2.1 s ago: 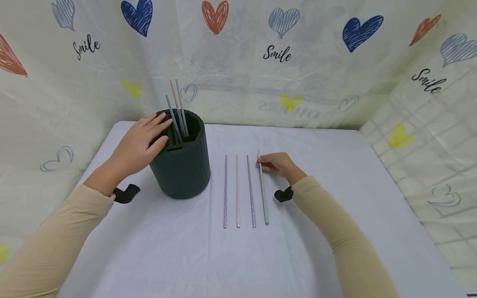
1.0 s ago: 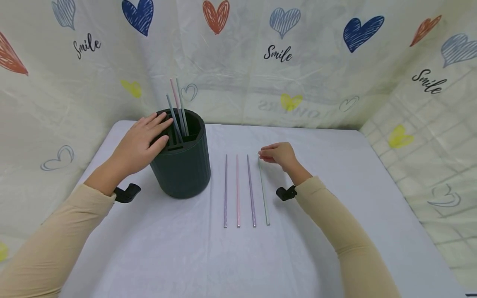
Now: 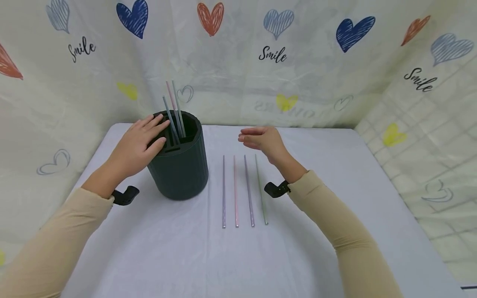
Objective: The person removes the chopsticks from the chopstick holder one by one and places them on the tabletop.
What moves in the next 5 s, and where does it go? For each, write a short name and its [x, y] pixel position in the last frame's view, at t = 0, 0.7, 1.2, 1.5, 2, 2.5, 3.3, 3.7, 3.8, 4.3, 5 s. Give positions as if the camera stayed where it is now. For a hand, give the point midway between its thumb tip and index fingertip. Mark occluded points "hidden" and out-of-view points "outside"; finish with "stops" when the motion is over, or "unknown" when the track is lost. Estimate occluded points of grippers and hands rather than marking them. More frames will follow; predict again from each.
blue chopstick: hidden hidden hidden hidden [176, 120] [187, 100] [247, 83] [260, 107] [261, 115] [269, 128] [281, 138]
right hand: [246, 136] [214, 118] [192, 120] [183, 122] [182, 114] [198, 85] [265, 61] [278, 79] [280, 87] [293, 106] [284, 139]

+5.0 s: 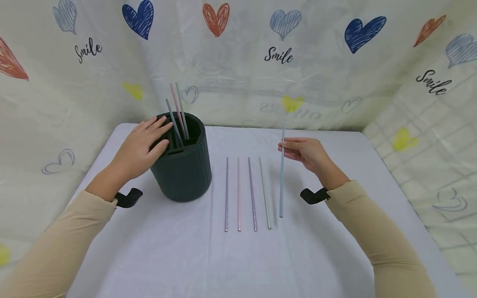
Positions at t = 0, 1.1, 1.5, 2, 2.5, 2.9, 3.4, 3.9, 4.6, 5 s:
blue chopstick: [282, 169] [274, 189] [275, 190] [268, 191] stops
right hand: [290, 142] [277, 164] [278, 166] [282, 157] [269, 147] [249, 139] [226, 128] [198, 116] [178, 116] [180, 115]

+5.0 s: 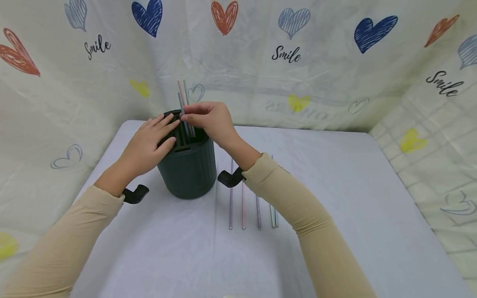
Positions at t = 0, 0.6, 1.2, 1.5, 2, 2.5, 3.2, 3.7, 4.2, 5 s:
blue chopstick: [184, 118] [192, 100] [232, 74] [254, 87] [269, 139] [278, 164] [286, 183] [283, 188] [281, 191] [284, 213]
right hand: [188, 113] [199, 87] [246, 55] [266, 65] [278, 111] [286, 138] [291, 156] [287, 164] [288, 168] [256, 128]

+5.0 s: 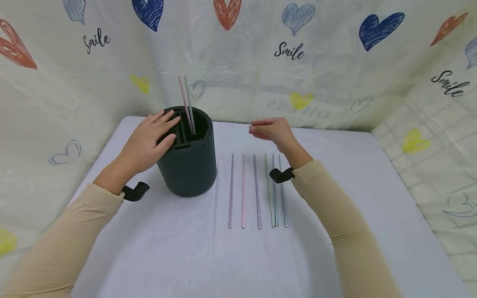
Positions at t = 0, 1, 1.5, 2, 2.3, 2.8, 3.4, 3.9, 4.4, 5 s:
green chopstick: [190, 105] [190, 105] [190, 106] [194, 100] [201, 87] [232, 63] [275, 91] [292, 141] [299, 175] [296, 188]
right hand: [257, 126] [200, 96] [193, 92] [197, 82] [206, 61] [247, 30] [291, 54] [297, 107] [301, 142] [297, 158]

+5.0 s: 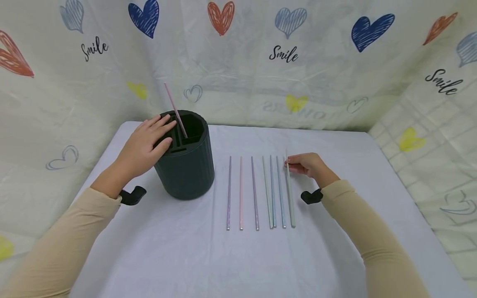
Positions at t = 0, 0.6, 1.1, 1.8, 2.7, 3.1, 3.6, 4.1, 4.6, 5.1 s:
pink chopstick: [176, 110] [176, 110] [176, 110] [173, 109] [179, 88] [216, 59] [300, 98] [305, 167] [300, 185] [301, 189]
right hand: [293, 160] [290, 149] [228, 110] [175, 105] [182, 71] [232, 30] [316, 64] [312, 138] [307, 160] [304, 165]

